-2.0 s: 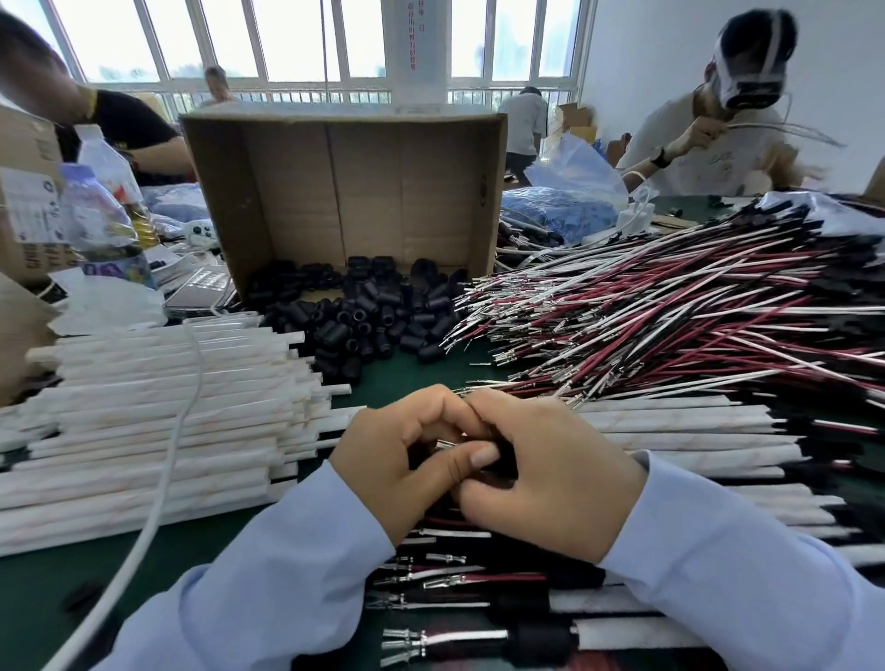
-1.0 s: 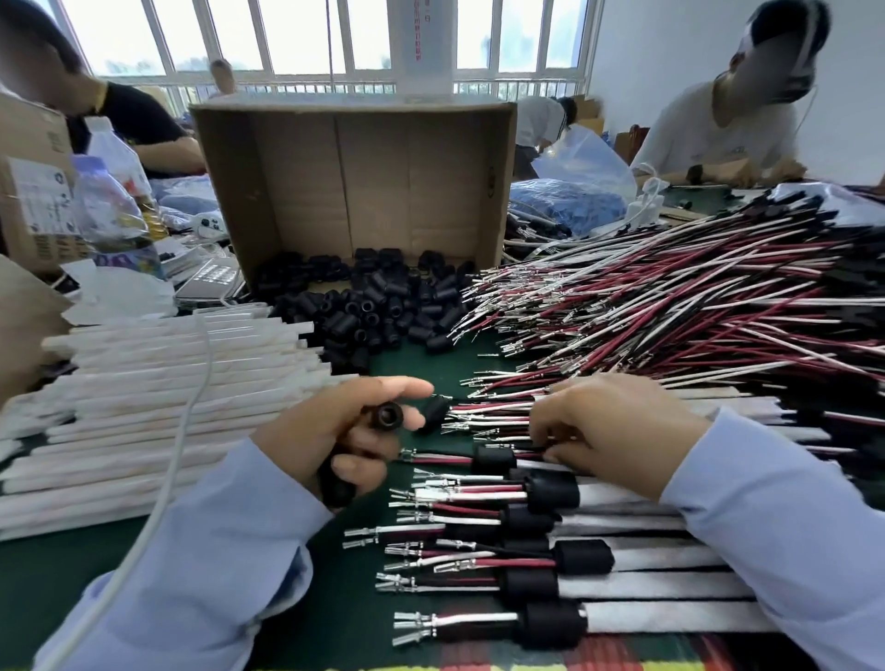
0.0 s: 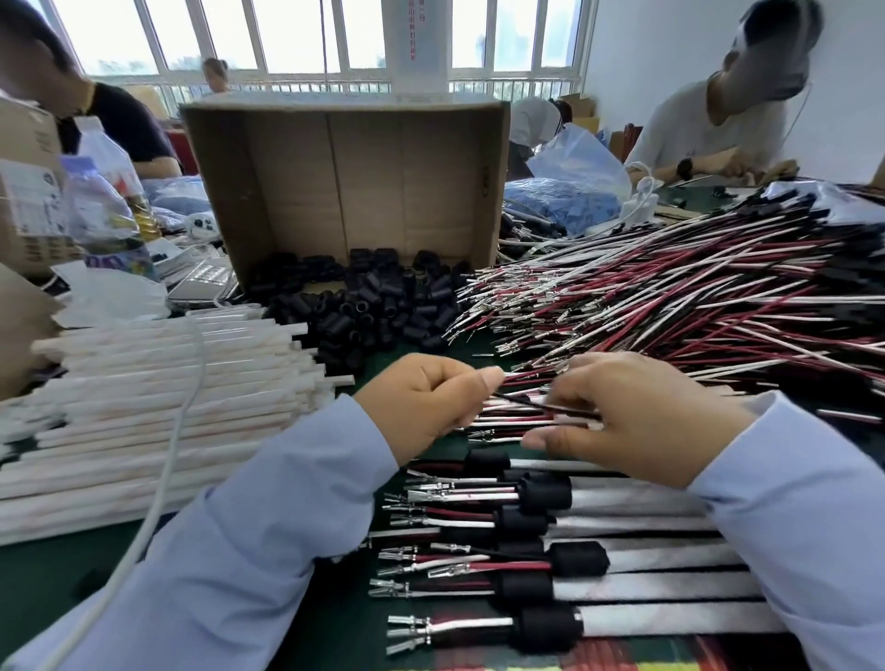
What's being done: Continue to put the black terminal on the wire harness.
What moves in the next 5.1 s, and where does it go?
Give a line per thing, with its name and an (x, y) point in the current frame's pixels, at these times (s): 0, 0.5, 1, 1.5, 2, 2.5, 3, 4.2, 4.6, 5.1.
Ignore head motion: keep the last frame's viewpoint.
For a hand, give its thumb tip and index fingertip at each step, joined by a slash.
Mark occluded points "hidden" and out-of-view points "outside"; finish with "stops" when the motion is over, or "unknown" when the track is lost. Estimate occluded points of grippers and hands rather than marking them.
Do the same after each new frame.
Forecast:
black terminal cap: (428, 381) (438, 389) (454, 398) (468, 408) (501, 409) (533, 410) (500, 463) stops
white-sleeved wire harness: (546, 405) (542, 388) (534, 398) (534, 406) (518, 420) (521, 408) (567, 463) stops
black terminal cap: hidden hidden hidden hidden hidden hidden hidden (433, 382) (457, 392) (457, 397)
left hand: (515, 370)/(458, 427) (477, 405)/(490, 385) (483, 412)/(484, 397) (502, 415)/(478, 400) (529, 399)/(513, 377) (506, 392)/(498, 412) (452, 440)/(448, 438) (441, 394)/(438, 384) (459, 406)/(461, 392) (454, 407)/(458, 397)
right hand: (517, 434)/(552, 422) (496, 394)/(504, 415) (501, 386)/(477, 377) (489, 410)/(473, 385) (483, 443)/(477, 359) (483, 426)/(516, 418) (530, 423)/(562, 448) (507, 395)/(485, 379) (507, 383)/(475, 375) (510, 395)/(494, 406)

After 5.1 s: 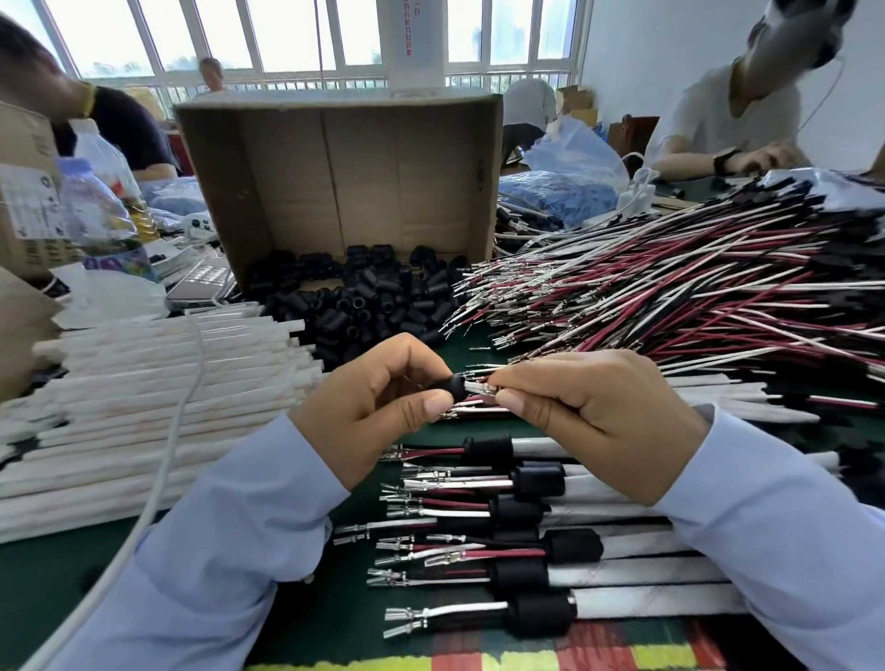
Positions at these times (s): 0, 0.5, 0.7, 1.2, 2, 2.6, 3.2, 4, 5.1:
black terminal cap: (451, 387) (449, 403) (466, 413) (519, 404) (494, 448) (494, 448) (494, 448) (494, 448) hidden
white-sleeved wire harness: (487, 390) (483, 404) (481, 409) (510, 403) (545, 445) (545, 445) (545, 445) (545, 445) hidden
black terminal cap: hidden hidden hidden hidden hidden (435, 353) (450, 393) (540, 363) (507, 448)
white-sleeved wire harness: hidden hidden hidden hidden (501, 361) (493, 354) (489, 392) (505, 364) (556, 441)
left hand: (448, 397)/(452, 387) (449, 406)/(451, 395) (461, 411)/(462, 406) (473, 390)/(434, 400) (386, 366)/(392, 353) (448, 377)/(457, 334) (471, 415)/(468, 378) (485, 362)/(442, 370) (448, 345)/(429, 318)
right hand: (502, 383)/(488, 395) (493, 390)/(488, 407) (479, 409)/(474, 415) (462, 424)/(497, 416) (507, 352)/(502, 361) (506, 352)/(477, 335) (499, 377)/(509, 401) (493, 385)/(514, 392) (523, 328)/(521, 341)

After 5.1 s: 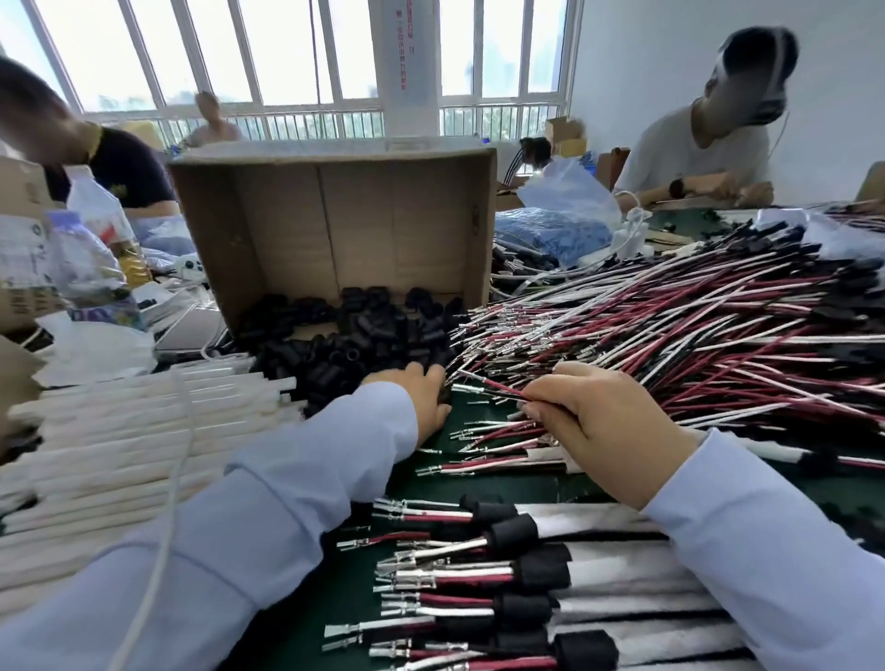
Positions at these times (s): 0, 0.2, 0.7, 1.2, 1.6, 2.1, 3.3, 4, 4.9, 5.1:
black terminal cap: hidden (430, 389) (442, 420) (454, 421) (457, 424) (454, 430) (461, 443) (492, 471) (529, 455) (516, 498)
white-sleeved wire harness: (514, 393) (527, 365) (514, 395) (508, 412) (509, 423) (501, 433) (496, 440) (474, 466) (493, 448) (562, 492)
left hand: (445, 398)/(426, 369) (438, 391)/(418, 380) (443, 437)/(455, 420) (448, 444)/(464, 428) (448, 435)/(461, 430) (453, 419)/(458, 435) (456, 442)/(462, 437) (525, 499)/(499, 459) (479, 434)/(451, 470) (469, 505)/(447, 495)
right hand: (523, 394)/(522, 405) (540, 374)/(518, 362) (530, 413)/(500, 386) (520, 419)/(491, 403) (522, 431)/(496, 429) (506, 442)/(483, 412) (498, 445)/(504, 457) (484, 504)/(482, 450) (472, 471)/(512, 473) (483, 445)/(517, 475)

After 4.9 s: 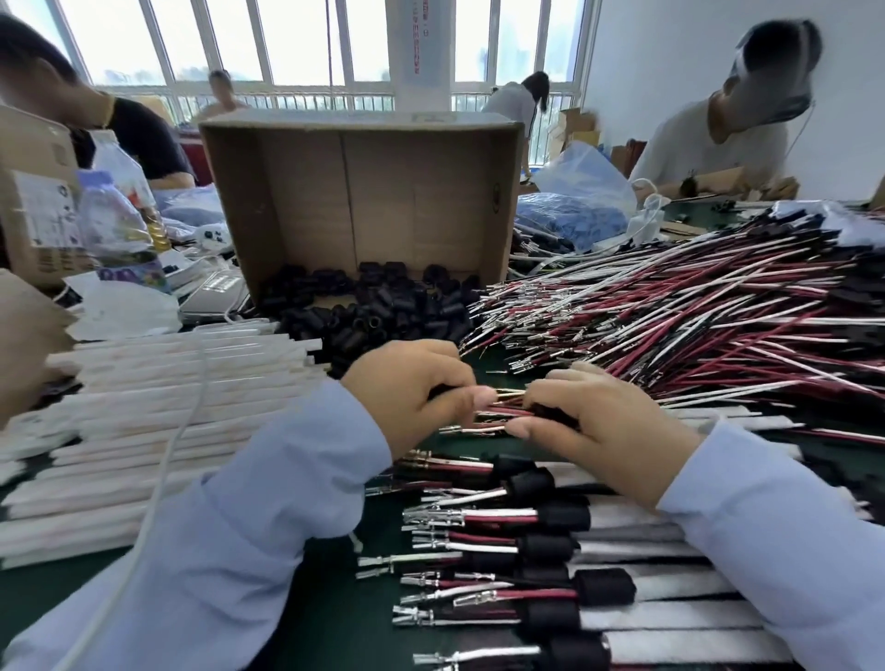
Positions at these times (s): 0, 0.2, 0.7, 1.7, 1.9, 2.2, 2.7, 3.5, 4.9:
black terminal cap: (553, 412) (539, 450) (534, 474) hidden hidden hidden hidden hidden hidden
white-sleeved wire harness: (514, 410) (581, 451) (575, 471) hidden hidden hidden hidden hidden hidden
black terminal cap: hidden hidden (427, 452) (479, 388) (485, 396) (487, 393) (521, 427) (532, 460) (532, 460)
white-sleeved wire harness: hidden hidden (531, 409) (543, 396) (528, 396) (523, 392) (548, 436) (581, 463) (581, 463)
left hand: (508, 388)/(479, 422) (495, 455)/(473, 446) (483, 498)/(463, 474) (498, 407)/(511, 384) (482, 387)/(492, 385) (480, 376)/(494, 387) (547, 449)/(517, 411) (443, 343)/(432, 329) (484, 401)/(497, 373)
right hand: (500, 422)/(535, 430) (511, 399)/(538, 433) (548, 413)/(548, 405) (542, 412)/(510, 404) (529, 407)/(509, 406) (524, 392)/(503, 392) (496, 453)/(484, 386) (507, 429)/(504, 427) (542, 373)/(547, 391)

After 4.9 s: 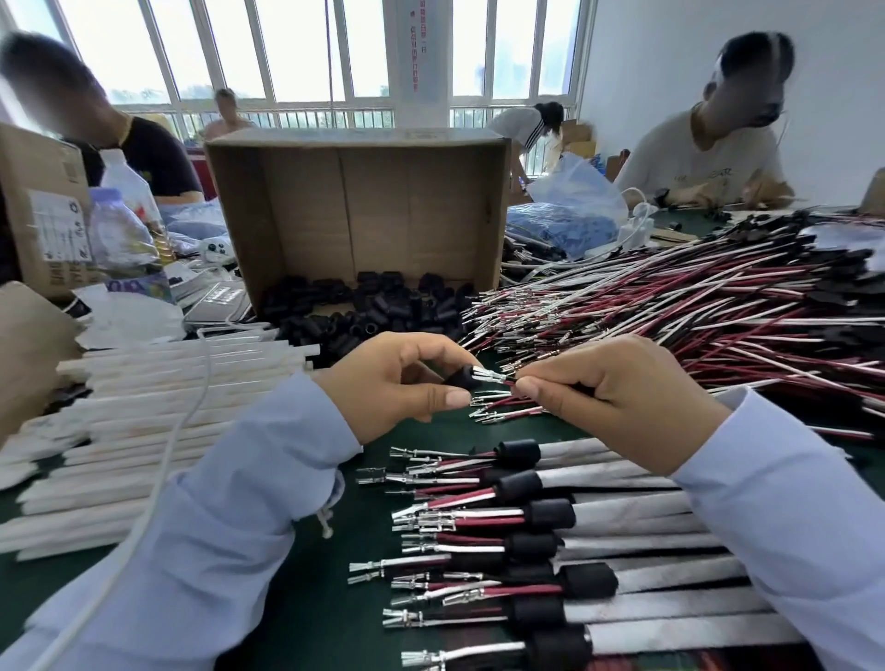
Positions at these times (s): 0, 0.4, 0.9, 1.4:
black terminal cap: (459, 379) (456, 386) (450, 382) (508, 421)
white-sleeved wire harness: (512, 383) (505, 398) (492, 387) (526, 427)
left hand: (472, 398)/(483, 372) (464, 388)/(485, 377) (455, 384)/(477, 379) (513, 425)/(496, 400)
right hand: (523, 370)/(532, 389) (516, 392)/(518, 399) (510, 394)/(470, 372) (479, 441)/(519, 435)

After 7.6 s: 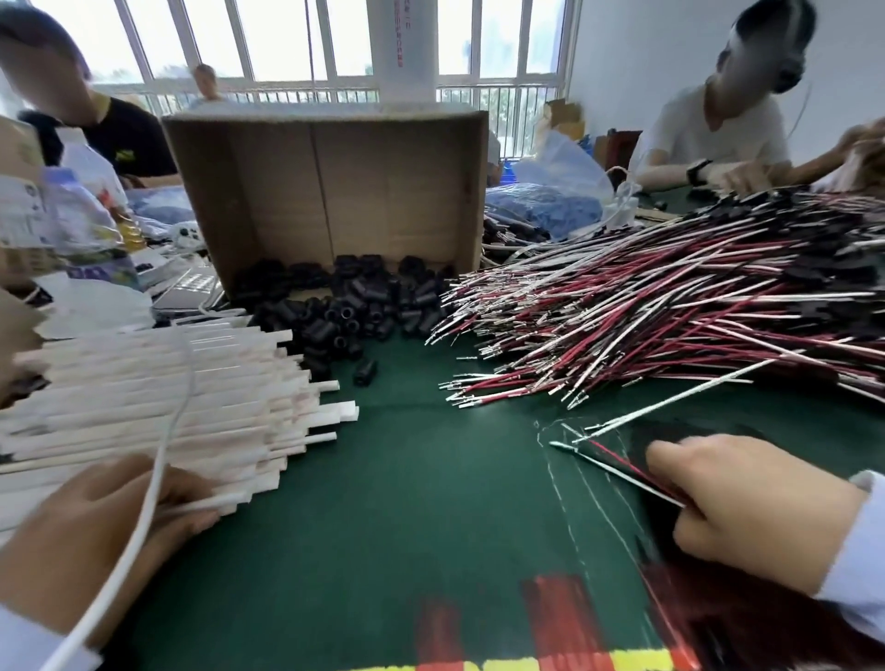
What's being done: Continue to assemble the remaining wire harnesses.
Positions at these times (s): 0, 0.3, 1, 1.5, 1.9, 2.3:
red, black and white wire harness: (647, 479) (543, 476) (515, 437) (517, 407) (518, 411) (521, 423)
white sleeve tube: hidden (343, 458) (474, 425) (473, 413) stops
right hand: (651, 496)/(671, 487) (553, 490)/(569, 498) (507, 433)/(488, 437) (539, 398)/(512, 386) (544, 409)/(527, 397) (540, 425)/(528, 403)

